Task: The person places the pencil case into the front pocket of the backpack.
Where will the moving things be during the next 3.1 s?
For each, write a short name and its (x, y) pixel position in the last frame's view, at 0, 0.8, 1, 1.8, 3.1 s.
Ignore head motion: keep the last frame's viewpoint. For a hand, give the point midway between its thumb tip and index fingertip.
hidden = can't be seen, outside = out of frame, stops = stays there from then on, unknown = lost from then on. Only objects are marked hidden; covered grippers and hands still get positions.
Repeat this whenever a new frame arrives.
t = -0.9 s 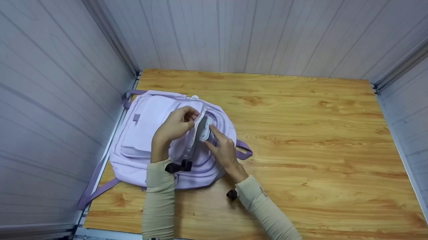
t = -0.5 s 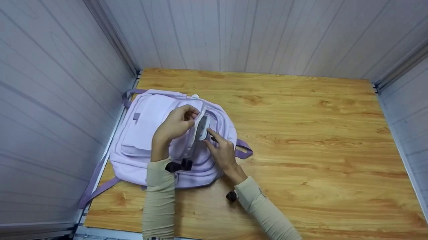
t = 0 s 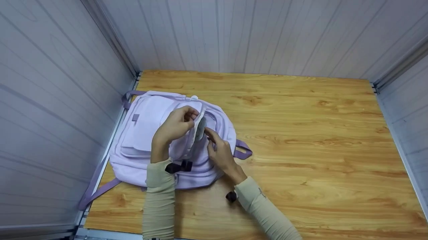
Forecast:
left hand: (193, 118) (195, 119) (195, 119) (198, 121) (211, 130)
right hand: (205, 133) (207, 132) (207, 132) (211, 130) (242, 128)

